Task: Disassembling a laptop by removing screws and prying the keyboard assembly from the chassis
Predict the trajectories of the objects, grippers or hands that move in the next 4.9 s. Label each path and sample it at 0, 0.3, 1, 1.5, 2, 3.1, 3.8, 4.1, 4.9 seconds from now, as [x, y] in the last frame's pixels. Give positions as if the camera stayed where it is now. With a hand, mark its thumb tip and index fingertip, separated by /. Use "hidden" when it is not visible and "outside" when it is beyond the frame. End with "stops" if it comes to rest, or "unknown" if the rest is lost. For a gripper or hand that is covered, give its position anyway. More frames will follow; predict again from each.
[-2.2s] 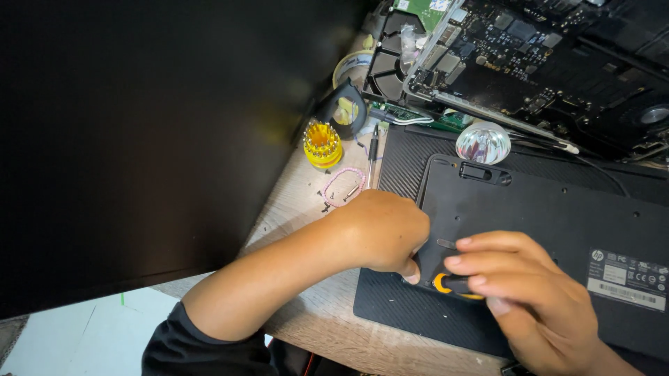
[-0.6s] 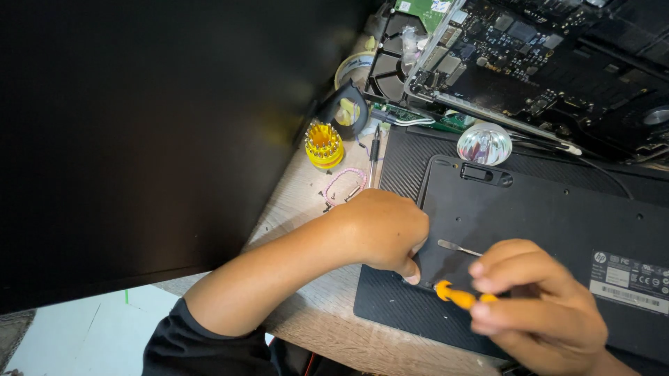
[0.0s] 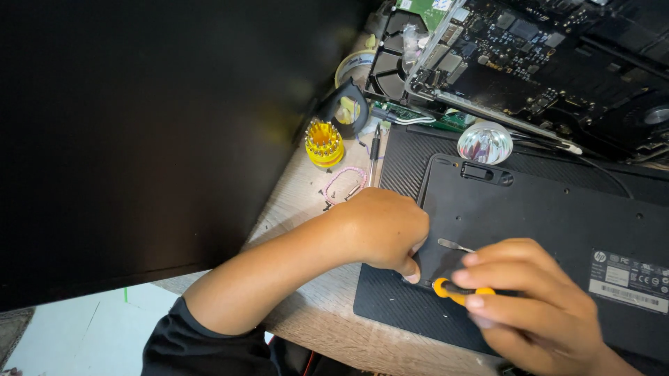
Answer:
orange and black screwdriver: [460, 292] [464, 296] [454, 299] [543, 249] [541, 225] stops
metal pry tool: [462, 248] [462, 248] [462, 248] [462, 248] [480, 250] [500, 269] [466, 307] [468, 297] [519, 262]
left hand: [413, 278]/[399, 254] [413, 278]/[397, 255] [414, 277]/[398, 253] [414, 278]/[395, 255] [414, 276]/[398, 249] [417, 282]/[399, 250] [417, 282]/[405, 247] [413, 273]/[408, 260] [422, 272]/[410, 246]
right hand: [481, 314]/[475, 303] [473, 325]/[474, 308] [460, 332]/[466, 313] [545, 256]/[597, 191] [504, 273]/[490, 246] [502, 285]/[502, 274] [468, 304]/[463, 308] [474, 297]/[463, 302] [507, 266]/[505, 264]

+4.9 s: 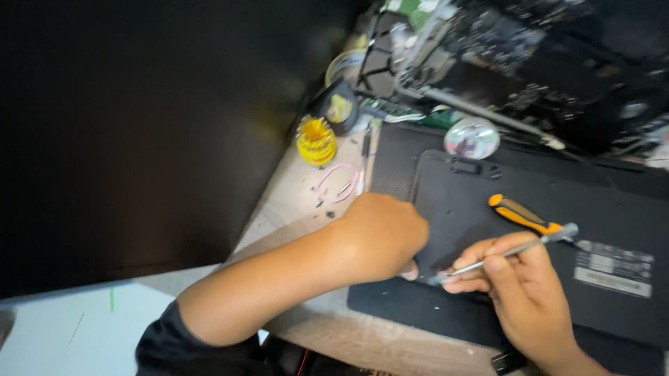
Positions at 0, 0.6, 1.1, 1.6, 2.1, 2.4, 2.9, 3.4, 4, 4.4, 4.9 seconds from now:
metal pry tool: [504, 254] [621, 289] [592, 287] [535, 269] [523, 272] [482, 262] [460, 263] [448, 293] [436, 270] [494, 226] [449, 218]
left hand: [411, 271]/[399, 246] [406, 284]/[385, 261] [417, 250]/[391, 251] [414, 264]/[385, 255] [399, 274]/[372, 257] [405, 271]/[381, 236] [405, 277]/[383, 241] [406, 275]/[390, 238] [407, 275]/[390, 239] [405, 275]/[386, 237] [408, 275]/[382, 238]
right hand: [493, 261]/[490, 260] [576, 294]/[584, 266] [556, 300]/[557, 273] [544, 292]/[535, 261] [537, 295]/[520, 268] [489, 270]/[486, 259] [477, 282]/[500, 268] [477, 309]/[454, 302] [454, 286]/[467, 285] [504, 252]/[508, 228] [520, 229]/[515, 188]

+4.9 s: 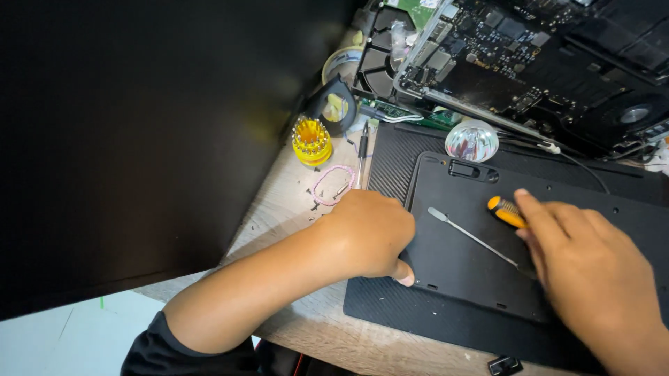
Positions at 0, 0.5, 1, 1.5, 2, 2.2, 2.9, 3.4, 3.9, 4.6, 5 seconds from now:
orange and black screwdriver: [512, 215] [478, 262] [471, 280] [454, 304] [447, 296] [450, 287] [452, 289] [452, 294] [449, 286] [458, 283] [456, 289]
right hand: [524, 236]/[522, 194] [467, 277]/[495, 246] [454, 289]/[508, 268] [449, 341]/[481, 314] [455, 337]/[454, 308] [488, 315]/[469, 293] [490, 304]/[479, 290] [451, 320]/[465, 303] [497, 304]/[477, 297] [491, 294]/[475, 287] [502, 311]/[479, 298]

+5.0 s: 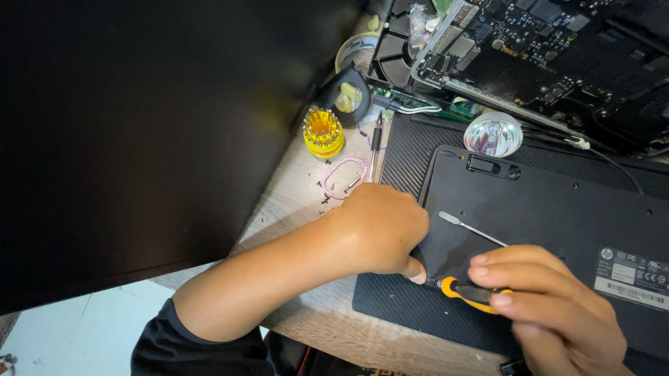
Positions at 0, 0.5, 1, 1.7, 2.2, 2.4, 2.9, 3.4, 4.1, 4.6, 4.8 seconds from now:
orange and black screwdriver: [474, 294] [479, 295] [477, 277] [534, 259] stops
metal pry tool: [495, 241] [495, 241] [495, 241] [490, 238] [551, 249] [526, 255] [495, 276] [468, 313] [494, 253] outside outside
left hand: [423, 280]/[398, 237] [423, 278]/[395, 239] [425, 278]/[400, 239] [426, 282]/[399, 241] [426, 280]/[399, 238] [426, 280]/[397, 241] [426, 281]/[400, 241] [419, 271]/[403, 254] [421, 274]/[408, 251] [424, 288]/[393, 254] [430, 302]/[416, 262]
right hand: [523, 319]/[498, 304] [482, 316]/[492, 311] [492, 296]/[506, 274] [504, 253]/[496, 237] [530, 269]/[533, 233] [493, 263]/[500, 254] [476, 278]/[481, 277] [439, 308]/[453, 311] [467, 265]/[472, 263] outside outside

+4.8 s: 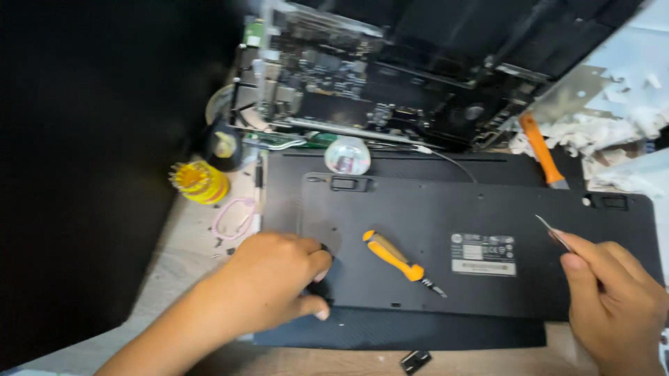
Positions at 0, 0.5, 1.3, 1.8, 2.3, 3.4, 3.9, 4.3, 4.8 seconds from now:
orange and black screwdriver: [398, 259] [398, 276] [413, 237] [545, 364] [462, 273] [628, 206] [634, 286] [620, 282] [607, 279]
metal pry tool: [567, 244] outside outside outside [642, 249] [472, 192] stops
black HP keyboard: [482, 248] [482, 248] [482, 248] [482, 248] [454, 251] [393, 255] stops
left hand: [324, 313]/[307, 278] [404, 315]/[425, 280] [425, 230]/[446, 204] [544, 369]/[551, 347] [431, 286]/[473, 263] [570, 260]/[642, 208] [516, 324]/[531, 287] [516, 319]/[526, 286] [513, 316]/[525, 285]
right hand: [575, 256]/[560, 234] outside outside outside [645, 274]/[646, 261] [628, 256]/[611, 223] [596, 277]/[606, 272] [582, 279]/[638, 264] [592, 284]/[619, 268]

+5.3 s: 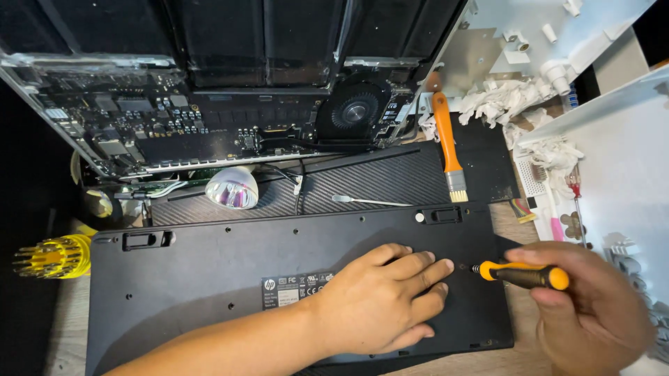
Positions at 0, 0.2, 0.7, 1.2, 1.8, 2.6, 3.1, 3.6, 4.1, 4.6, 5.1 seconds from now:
orange and black screwdriver: [517, 274] [508, 273] [510, 271] [517, 284] [517, 280] [520, 276] [517, 276] [509, 268] [517, 264] [496, 265] [512, 281]
left hand: [430, 332]/[438, 294] [429, 331]/[439, 292] [432, 333]/[441, 294] [434, 335]/[446, 298] [498, 289]/[528, 263] [498, 284]/[524, 262] [500, 287]/[519, 262] [462, 304]/[488, 228] [465, 309]/[491, 229] [462, 304]/[488, 229] [464, 309]/[490, 232]
right hand: [542, 283]/[565, 259] [526, 299]/[541, 265] [535, 284]/[546, 263] [558, 309]/[548, 282] [539, 301]/[544, 273] [559, 292]/[552, 276] [538, 306]/[542, 272] [526, 288]/[537, 258] [568, 272]/[544, 256] [557, 279]/[520, 267] [514, 276]/[536, 294]

